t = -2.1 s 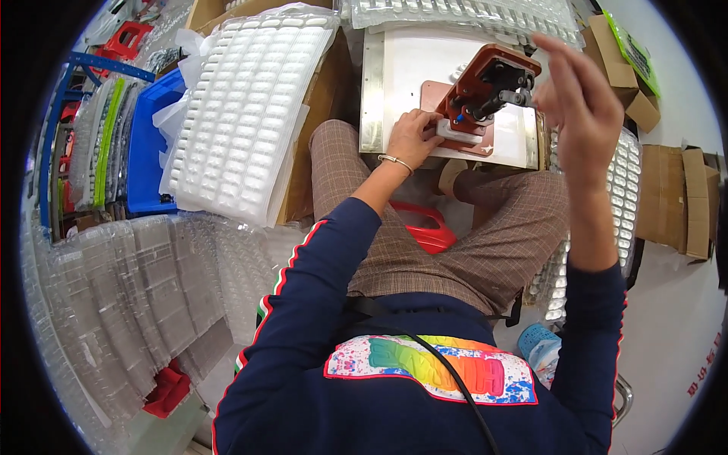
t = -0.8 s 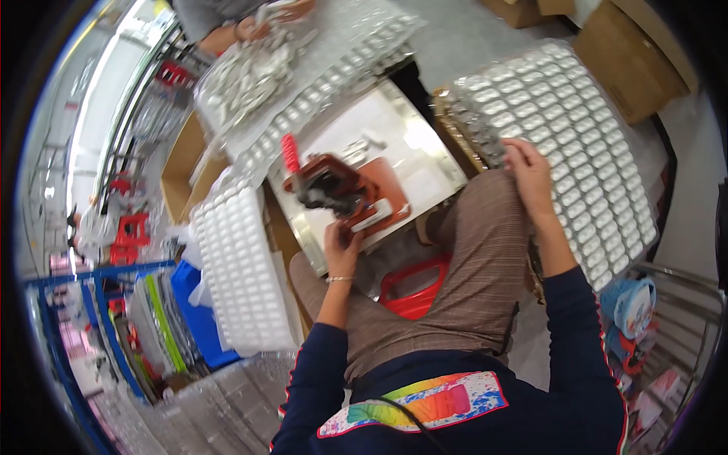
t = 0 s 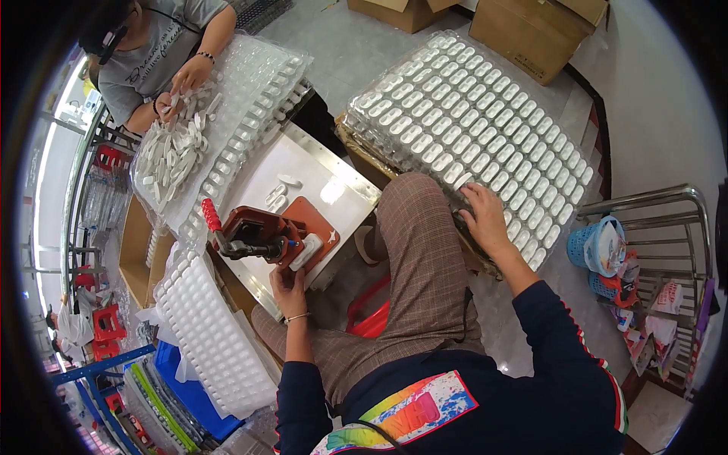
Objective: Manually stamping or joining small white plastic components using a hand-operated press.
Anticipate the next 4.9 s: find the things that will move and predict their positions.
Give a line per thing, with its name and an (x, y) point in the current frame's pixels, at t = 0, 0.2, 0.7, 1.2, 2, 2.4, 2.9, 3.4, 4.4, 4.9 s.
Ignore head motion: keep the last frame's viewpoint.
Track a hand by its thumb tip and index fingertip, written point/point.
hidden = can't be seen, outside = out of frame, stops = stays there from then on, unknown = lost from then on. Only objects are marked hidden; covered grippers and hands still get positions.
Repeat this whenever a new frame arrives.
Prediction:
clear tray filled with white parts: (478, 142) (478, 142) (478, 142) (478, 142) (478, 142) (475, 146) (462, 123) (457, 115) (448, 121) (475, 136)
left hand: (300, 270)/(286, 264) (300, 269)/(286, 261) (299, 283)/(295, 277) (303, 303)/(301, 296) (317, 306)/(315, 299) (359, 207)/(359, 196) (381, 131)/(357, 122) (380, 126)/(357, 122) (372, 127)/(351, 118) (371, 237)/(370, 226)
right hand: (464, 213)/(465, 190) (466, 213)/(466, 189) (458, 191)/(458, 172) (452, 184)/(456, 157) (464, 181)/(468, 148) (570, 200)/(582, 197) (578, 208)/(574, 202) (584, 208)/(580, 199) (573, 204)/(569, 198) (574, 192)/(568, 192)

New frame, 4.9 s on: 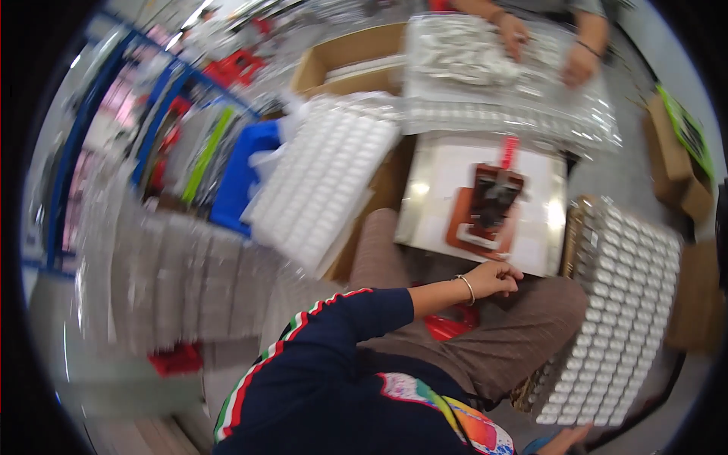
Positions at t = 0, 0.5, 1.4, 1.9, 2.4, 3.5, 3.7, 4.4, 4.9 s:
empty clear plastic tray: hidden (89, 258) (77, 276) (71, 273) (63, 265) hidden (582, 167) (627, 334) (611, 317)
left hand: (515, 287)/(520, 279) (271, 261)/(269, 255) (74, 273)/(67, 273) (71, 287)/(69, 289) (66, 284)/(66, 283) (45, 218)/(37, 219) (204, 244)/(176, 273) (607, 260)/(614, 264) (593, 275)/(587, 245)
right hand: (594, 420)/(592, 415) (624, 274)/(629, 260) (571, 243)/(580, 231) (572, 238)/(578, 230) (574, 239)/(577, 231) (673, 259)/(649, 225) (693, 329)/(672, 284) (590, 452)/outside (585, 431)/(592, 438)

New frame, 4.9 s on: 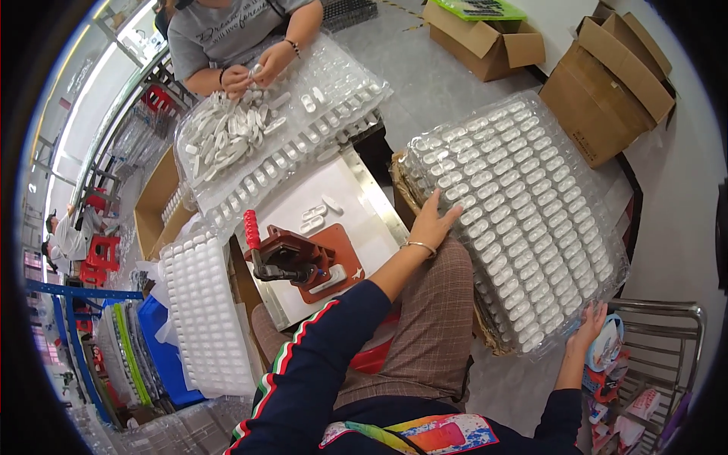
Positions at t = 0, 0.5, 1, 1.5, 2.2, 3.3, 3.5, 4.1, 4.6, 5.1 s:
empty clear plastic tray: (518, 216) (514, 216) (496, 213) stops
small white oval plastic part: (330, 279) (330, 279) (330, 279) (330, 279) (329, 279) (353, 300) (415, 206) (448, 136) (419, 145) hidden
left hand: (459, 210)/(435, 190) (443, 233)/(430, 204) (292, 330)/(294, 321) (291, 304)/(294, 295) (312, 291)/(311, 284) (339, 310)/(346, 304) (299, 299)/(302, 292) (290, 289)/(290, 284) (291, 291)/(290, 286) (296, 287)/(295, 283)
right hand: (591, 307)/(604, 303) (588, 302)/(599, 298) (451, 201)/(452, 184) (352, 209)/(358, 195) (349, 275)/(349, 267) (382, 294)/(379, 290) (435, 209)/(436, 204) (452, 142)/(447, 139) (347, 203)/(355, 188) (368, 224)/(369, 212)

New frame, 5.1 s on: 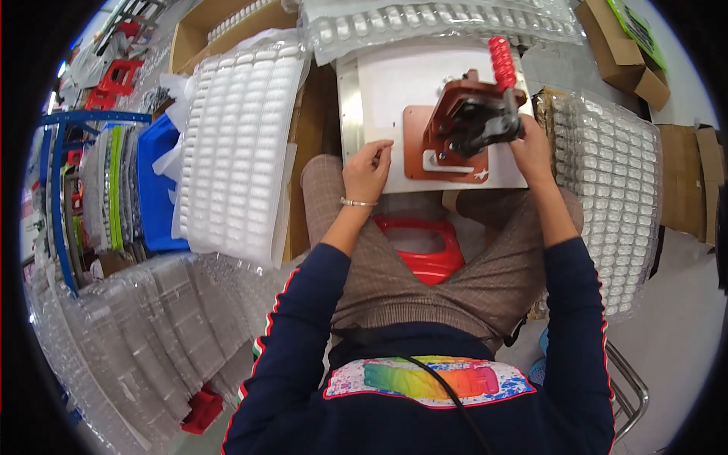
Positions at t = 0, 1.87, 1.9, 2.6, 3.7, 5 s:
red-handled press lever: (502, 63) (539, 105) (533, 129) (536, 116) (504, 59) (504, 59)
small white oval plastic part: hidden (451, 158) (448, 158) (450, 155) (472, 163) hidden
left hand: (388, 149)/(388, 144) (434, 168)/(428, 144) (432, 168)/(427, 144) (431, 166)/(428, 142) (451, 102)/(454, 92) (396, 150)/(391, 133)
right hand: (505, 130)/(510, 120) (544, 48)/(504, 38) (550, 69)/(509, 59) (556, 40)/(513, 16) (474, 175)/(479, 167) (587, 187)/(586, 169)

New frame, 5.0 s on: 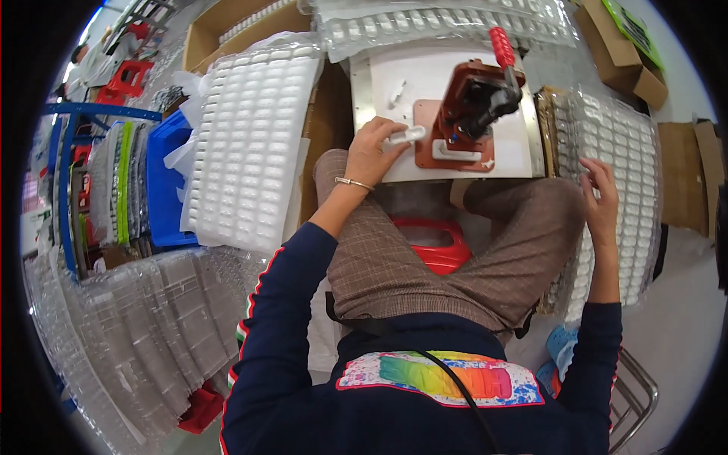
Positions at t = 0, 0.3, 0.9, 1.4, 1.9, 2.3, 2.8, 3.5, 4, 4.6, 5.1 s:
red-handled press lever: (502, 47) (502, 47) (514, 111) (493, 142) (507, 51) (507, 51) (507, 51) (507, 51) (507, 51) (501, 148) (525, 88)
small white oval plastic part: (406, 135) (454, 152) (454, 155) (440, 152) (461, 156) (456, 157) (524, 140) (602, 135) hidden hidden hidden
small white oval plastic part: (396, 93) (396, 93) (396, 93) (396, 93) (396, 93) (389, 100) (403, 125) (432, 148) (458, 155) stops
left hand: (407, 144)/(402, 128) (452, 161)/(445, 142) (442, 164)/(432, 140) (433, 160)/(431, 140) (408, 120)/(404, 103) (386, 105)/(382, 94) (373, 129)/(402, 114) (417, 162)/(420, 143) (452, 159)/(446, 142) (439, 159)/(435, 138) (435, 161)/(433, 140)
right hand: (587, 176)/(585, 159) (573, 123)/(567, 107) (525, 71)/(492, 57) (465, 179)/(444, 163) (521, 91)/(520, 95) (469, 164)/(475, 154) (534, 148)/(538, 145) (604, 141)/(605, 130) (564, 68)/(551, 56) (473, 185)/(455, 172) (513, 11)/(489, 10)

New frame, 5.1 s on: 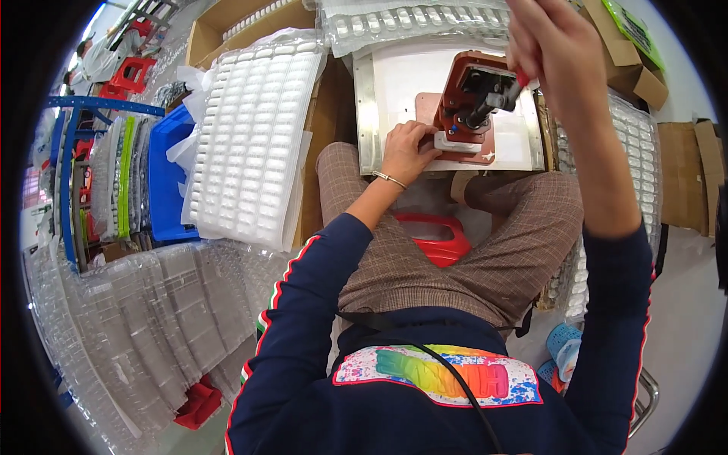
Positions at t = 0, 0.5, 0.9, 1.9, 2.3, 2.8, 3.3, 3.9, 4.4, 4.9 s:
red-handled press lever: (523, 75) (502, 41) stops
small white oval plastic part: (457, 143) (452, 141) (505, 132) (600, 108) hidden hidden hidden hidden hidden hidden
handful of white plastic parts: hidden outside outside outside outside (509, 3) outside outside outside (449, 42)
left hand: (436, 153)/(434, 132) (424, 153)/(426, 136) (405, 127)/(408, 118) (398, 131)/(399, 124) (430, 60)/(431, 54) (514, 16)/(496, 2) (512, 13)/outside (511, 8)/outside outside (447, 58)/(436, 48)
right hand: (511, 1)/(488, 1) (475, 163)/(478, 153) (497, 148)/(500, 141) (598, 118)/(596, 110) (542, 27)/(556, 20) (518, 11)/outside (520, 10)/(523, 3) (505, 5)/outside (505, 5)/outside (455, 61)/(454, 46)

